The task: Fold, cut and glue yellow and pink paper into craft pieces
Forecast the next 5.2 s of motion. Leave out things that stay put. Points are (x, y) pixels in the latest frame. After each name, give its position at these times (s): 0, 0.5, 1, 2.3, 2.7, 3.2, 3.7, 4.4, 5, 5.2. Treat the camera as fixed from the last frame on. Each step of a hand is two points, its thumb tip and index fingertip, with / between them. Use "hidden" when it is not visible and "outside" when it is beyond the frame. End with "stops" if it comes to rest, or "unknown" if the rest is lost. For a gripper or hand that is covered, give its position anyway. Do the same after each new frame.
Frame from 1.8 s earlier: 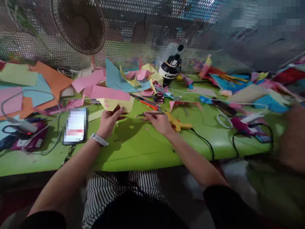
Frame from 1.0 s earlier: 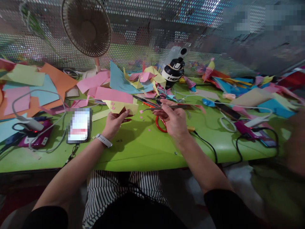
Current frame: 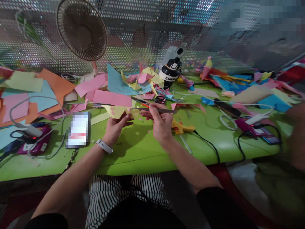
metal tweezers: (155, 110) (157, 112) (157, 112) (159, 109) (157, 111) (154, 111) (161, 77) (160, 70) (179, 113) (160, 67)
pointed pink paper scrap: (143, 78) (143, 78) (143, 78) (143, 78) (143, 78) (143, 78) (143, 78) (144, 72) (152, 82) (141, 59)
right hand: (150, 106)/(149, 106) (149, 108)/(149, 108) (149, 109)/(149, 108) (157, 105)/(155, 106) (151, 108)/(149, 108) (148, 109)/(146, 110) (156, 75)/(155, 77) (151, 66)/(151, 66) (157, 108)/(154, 102) (149, 67)/(146, 64)

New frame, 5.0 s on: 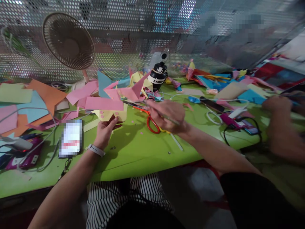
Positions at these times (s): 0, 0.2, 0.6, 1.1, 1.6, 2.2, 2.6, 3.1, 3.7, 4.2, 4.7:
yellow paper piece with pink dots: (110, 115) (110, 116) (110, 114) (110, 115) (110, 115) (111, 114) (114, 117) (114, 118) (113, 119) (102, 114) (108, 115)
metal tweezers: (164, 115) (146, 73) (158, 101) (154, 124) (148, 120) (148, 118) (144, 118) (143, 119) (144, 118) (133, 135) (131, 140)
pointed pink paper scrap: (135, 90) (127, 68) (127, 74) hidden hidden hidden hidden hidden hidden hidden hidden
left hand: (119, 118)/(118, 117) (119, 118)/(118, 118) (120, 118)/(119, 117) (120, 118)/(118, 117) (120, 118)/(119, 117) (120, 117)/(118, 118) (124, 122)/(123, 122) (126, 123)/(124, 122) (125, 122)/(121, 123) (115, 116)/(112, 117) (120, 118)/(116, 118)
right hand: (145, 111)/(141, 106) (136, 74)/(133, 71) (147, 100)/(144, 100) (145, 122)/(143, 122) (140, 120)/(139, 120) (142, 115)/(141, 117) (142, 114)/(140, 117) (141, 115)/(139, 119) (143, 115)/(140, 118) (131, 133)/(126, 133) (177, 130)/(166, 118)

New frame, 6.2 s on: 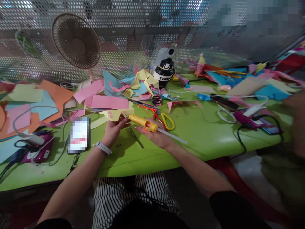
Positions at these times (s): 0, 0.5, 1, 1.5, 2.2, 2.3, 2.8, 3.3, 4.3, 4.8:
yellow paper piece with pink dots: (117, 114) (118, 115) (117, 115) (117, 116) (114, 113) (114, 113) (113, 112) stops
metal tweezers: (136, 137) (136, 137) (136, 137) (136, 137) (136, 137) (136, 137) (136, 137) (137, 134) (148, 127) (154, 117)
yellow hot glue gun: hidden (144, 123) (144, 124) (143, 124) (160, 122) (168, 122) (174, 124) (170, 126) stops
left hand: (130, 119)/(128, 116) (130, 119)/(128, 116) (130, 119)/(129, 116) (130, 120)/(128, 118) (129, 117)/(126, 114) (128, 117)/(126, 114) (126, 115)/(124, 114) (122, 114)/(120, 114) (123, 115)/(121, 115) (124, 116)/(122, 114)

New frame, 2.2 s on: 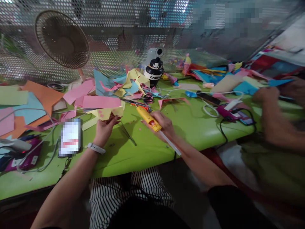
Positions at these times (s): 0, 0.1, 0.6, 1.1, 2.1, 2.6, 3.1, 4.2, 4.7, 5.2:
metal tweezers: (128, 134) (128, 134) (128, 134) (129, 132) (139, 125) (144, 115) (145, 114) (134, 120) stops
yellow hot glue gun: (149, 119) (157, 119) (163, 120) (166, 122) stops
left hand: (121, 117)/(119, 114) (120, 116)/(118, 114) (118, 115)/(116, 113) (114, 114)/(112, 114) (115, 114)/(114, 115) (116, 115)/(115, 114) (116, 115)/(115, 114) (117, 117)/(115, 117) stops
right hand: (146, 122)/(149, 121) (156, 122)/(156, 120) (168, 123)/(163, 120) (140, 134)/(143, 135) (133, 130)/(132, 127) (140, 121)/(138, 117) (137, 120)/(137, 119) (129, 123)/(128, 120) (131, 122)/(131, 118) (130, 124)/(130, 120)

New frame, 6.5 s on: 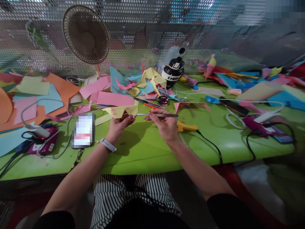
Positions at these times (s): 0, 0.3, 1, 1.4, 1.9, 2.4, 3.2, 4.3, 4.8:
yellow paper piece with pink dots: (121, 111) (121, 111) (126, 112) (127, 112) stops
metal tweezers: (159, 115) (158, 115) (162, 112) (162, 113) (162, 112) (162, 112) (162, 112) (158, 105) (157, 109)
left hand: (134, 117)/(131, 116) (134, 116)/(132, 116) (137, 119)/(137, 118) (138, 119)/(137, 119) (139, 121)/(137, 122) (139, 122)/(138, 123) (140, 122)/(138, 124) (137, 119)/(137, 119) (138, 120)/(138, 120)
right hand: (148, 114)/(150, 113) (149, 114)/(150, 112) (153, 112)/(156, 108) (152, 113)/(156, 110) (151, 114)/(158, 110) (152, 114)/(159, 110) (152, 114)/(159, 111) (159, 109)/(157, 105) (145, 118)/(149, 111)

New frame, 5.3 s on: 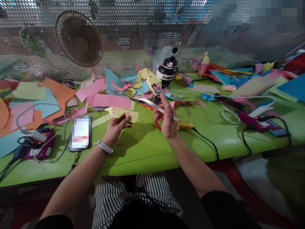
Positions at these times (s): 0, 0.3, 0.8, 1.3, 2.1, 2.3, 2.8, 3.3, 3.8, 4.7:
yellow paper piece with pink dots: (122, 114) (120, 114) (120, 114) (120, 115) (123, 117) (122, 119) (132, 110) (139, 100) (132, 97) (142, 73)
metal tweezers: (158, 109) (156, 116) (154, 116) (152, 116) (154, 117) (151, 121) (156, 114) (161, 106) (152, 89) (156, 75)
left hand: (132, 118)/(131, 121) (130, 118)/(131, 119) (132, 119)/(132, 121) (132, 118)/(130, 118) (133, 119)/(132, 117) (132, 117)/(130, 115) (121, 111)/(120, 110) (111, 106)/(112, 106) (105, 105)/(107, 106) (112, 109)/(114, 111)
right hand: (164, 107)/(154, 102) (150, 113)/(147, 114) (147, 114)/(147, 110) (148, 113)/(147, 108) (139, 117)/(144, 113) (138, 120)/(141, 115) (144, 112)/(148, 106) (151, 105)/(156, 103) (142, 95)/(146, 89) (147, 76)/(149, 76)

